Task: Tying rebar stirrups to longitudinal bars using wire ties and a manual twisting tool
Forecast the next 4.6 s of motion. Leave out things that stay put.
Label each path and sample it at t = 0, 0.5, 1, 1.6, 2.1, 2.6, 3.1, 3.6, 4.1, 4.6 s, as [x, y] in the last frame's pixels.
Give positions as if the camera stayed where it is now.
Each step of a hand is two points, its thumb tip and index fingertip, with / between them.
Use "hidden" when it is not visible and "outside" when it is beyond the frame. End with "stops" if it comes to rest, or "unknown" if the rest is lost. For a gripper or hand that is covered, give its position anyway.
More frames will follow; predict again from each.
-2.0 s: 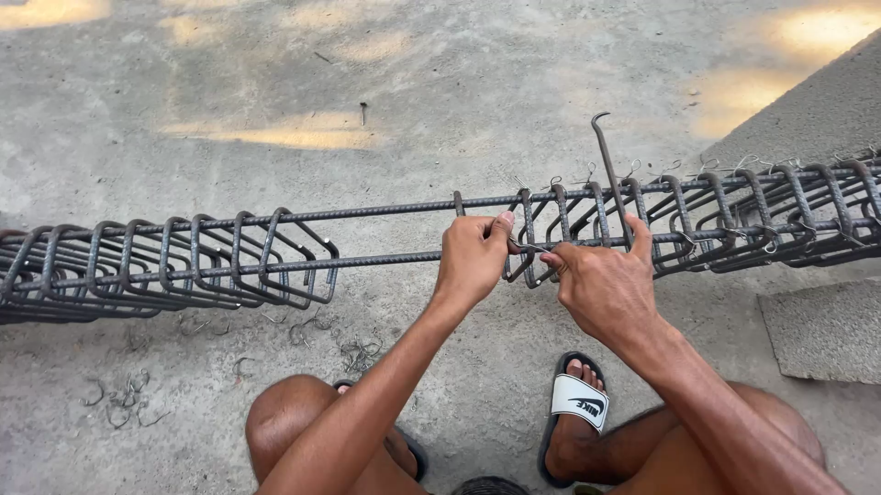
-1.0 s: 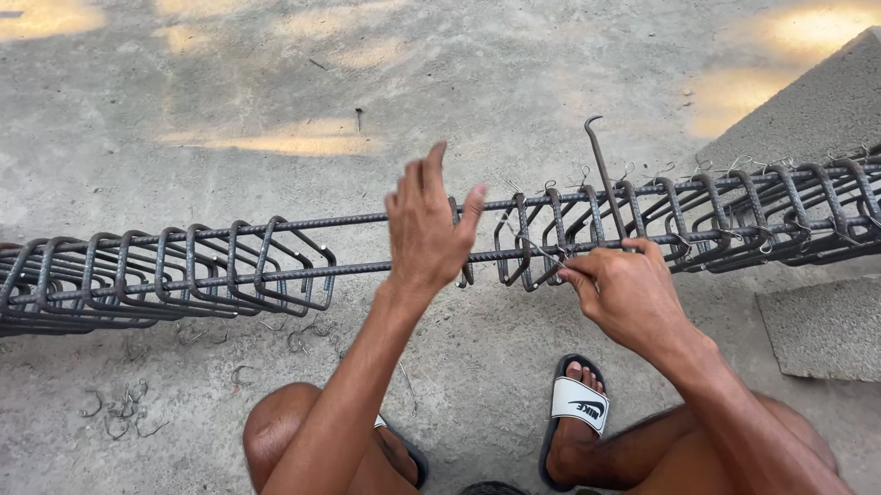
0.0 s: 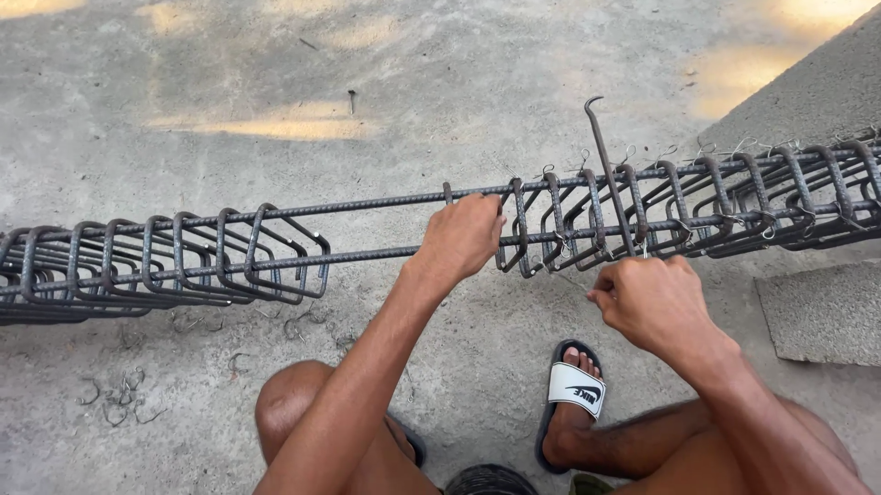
thin tie wire: [569, 281] [534, 263] [536, 263] [529, 254] [524, 241] [529, 249] [529, 248] hidden hidden hidden
left hand: [499, 222]/[493, 220] [495, 237]/[488, 242] [497, 234]/[490, 236] [497, 219]/[490, 221] [502, 226]/[500, 225] [535, 259]/[498, 220] [537, 251]/[500, 221] [535, 236]/[510, 227] [543, 235]/[512, 228] [548, 232]/[519, 236]
right hand: [600, 296]/[603, 302] [553, 273]/[559, 271] [553, 271]/[557, 268] [547, 256]/[548, 258] [541, 250]/[543, 257] [538, 256]/[543, 240] [595, 218]/[591, 210] [615, 236]/[626, 212] stops

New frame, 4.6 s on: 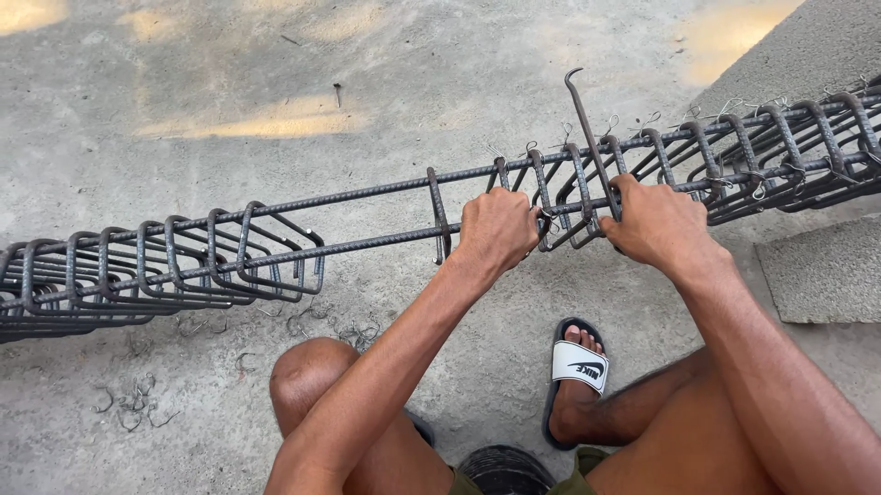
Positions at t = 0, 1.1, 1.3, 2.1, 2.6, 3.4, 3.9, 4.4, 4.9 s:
metal hook twisting tool: [596, 157] [600, 167] [614, 153] [603, 303] [597, 311] [533, 327] [507, 331] [565, 309] [580, 310]
thin tie wire: hidden hidden hidden [520, 219] [518, 223] [506, 220] [500, 222] [511, 221] [522, 218]
left hand: [539, 215]/[512, 220] [523, 217]/[502, 210] [519, 212]/[498, 206] [526, 203]/[513, 202] [529, 207]/[516, 202] [512, 203]/[503, 206] [517, 208]/[504, 208] stops
right hand: [609, 220]/[619, 192] [617, 210]/[628, 202] [646, 203]/[664, 210] [666, 357]/[655, 318] [658, 371]/[637, 334] [547, 390]/[542, 351] [511, 392]/[498, 385] [623, 400]/[589, 315] [631, 406]/[603, 322]

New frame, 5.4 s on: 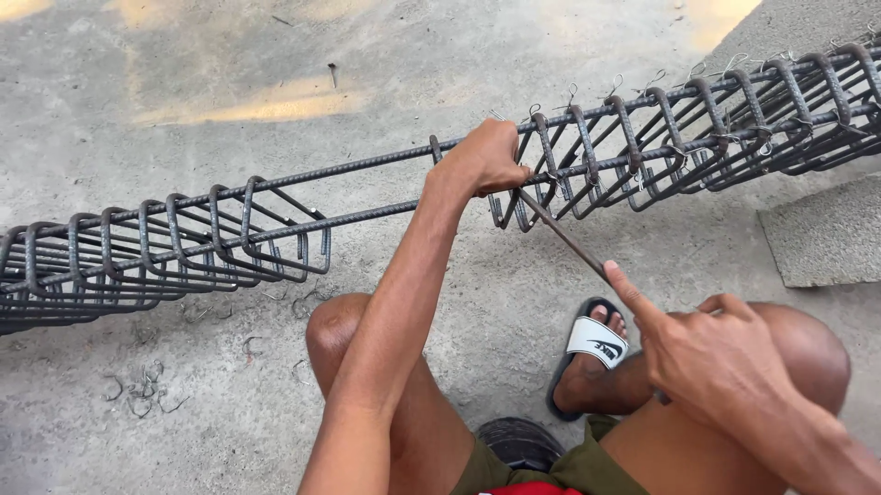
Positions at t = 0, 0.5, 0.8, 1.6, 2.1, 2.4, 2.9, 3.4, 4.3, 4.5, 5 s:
metal hook twisting tool: [592, 264] [634, 252] [643, 269] [611, 247] [619, 245] [612, 251] [611, 265] [608, 257] [600, 215] stops
left hand: [511, 177]/[503, 175] [507, 179]/[501, 184] [520, 177]/[502, 186] [506, 190]/[507, 177] [528, 164]/[494, 146] [524, 164]/[501, 196] [519, 163]/[495, 195] [522, 161]/[494, 190] [511, 190]/[506, 163] [531, 189]/[505, 155] [523, 182]/[502, 178]
right hand: [651, 326]/[625, 256] [686, 301]/[651, 256] [682, 305]/[648, 271] [682, 311]/[641, 245] [695, 296]/[649, 233] [679, 304]/[642, 249] [658, 317]/[632, 264] [653, 314]/[632, 262] [636, 276]/[622, 221] stops

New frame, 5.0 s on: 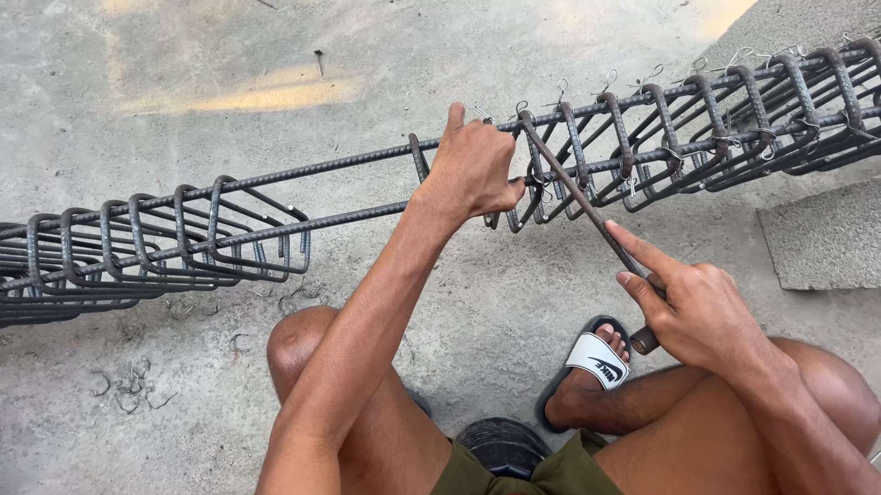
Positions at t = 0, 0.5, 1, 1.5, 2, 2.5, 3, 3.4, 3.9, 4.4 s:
metal hook twisting tool: [596, 220] [594, 218] [596, 254] [599, 255] [599, 263] [592, 267] [599, 268] [617, 215] [587, 217] [588, 214]
left hand: [514, 180]/[493, 175] [536, 190]/[489, 177] [510, 171]/[485, 177] [514, 162]/[496, 177] [518, 167]/[498, 174] [523, 163]/[504, 145] [519, 161]/[508, 151] [544, 207]/[509, 149] [527, 200]/[508, 150] [515, 203]/[510, 164]
right hand: [629, 281]/[614, 225] [632, 284]/[617, 226] [657, 322]/[632, 262] [661, 319]/[633, 259] [660, 330]/[634, 269] [664, 346]/[632, 279] [658, 339]/[632, 281] [650, 287]/[647, 224] [621, 283]/[608, 227] [618, 281]/[607, 224]

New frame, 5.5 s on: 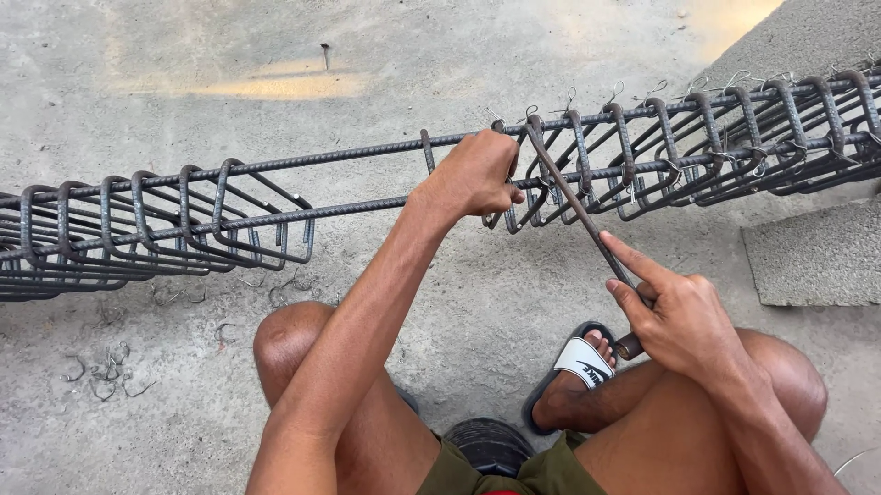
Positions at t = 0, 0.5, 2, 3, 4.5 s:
metal hook twisting tool: [588, 224] [597, 238] [489, 216] [503, 198] [429, 227]
rectangular rebar stirrup: [428, 155] [428, 155] [421, 177] [413, 182] [427, 168]
left hand: [522, 206]/[499, 194] [537, 195]/[508, 170] [423, 123]/[415, 128] [392, 151]/[381, 157] [381, 338]/[380, 338]
right hand: [616, 289]/[607, 236] [632, 301]/[617, 244] [493, 282]/[490, 239] [514, 254]/[513, 215] [440, 293]/[443, 248]

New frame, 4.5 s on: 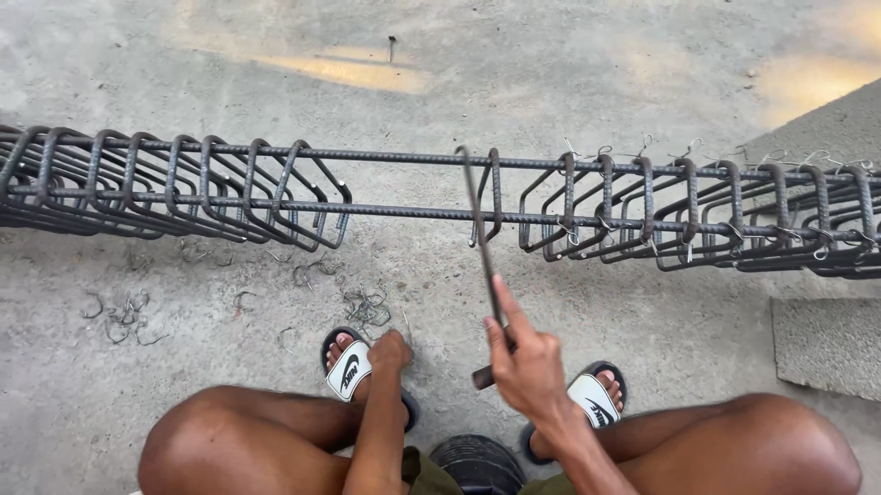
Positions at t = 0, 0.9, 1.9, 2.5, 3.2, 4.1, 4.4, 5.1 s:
metal hook twisting tool: [485, 254] [488, 231] [498, 226] [490, 234] [485, 232] [530, 212] [519, 223] [524, 220]
rectangular rebar stirrup: [493, 197] [490, 204] [507, 202] stops
left hand: [400, 348]/[398, 346] [410, 346]/[403, 351] [405, 339]/[399, 340] [419, 333]/[412, 333] [425, 331]/[419, 333] [427, 334]/[420, 336] stops
right hand: [486, 323]/[496, 279] [482, 285]/[491, 246] [493, 287]/[502, 248] [488, 286]/[500, 249] [483, 290]/[490, 250] [519, 270]/[533, 233] stops

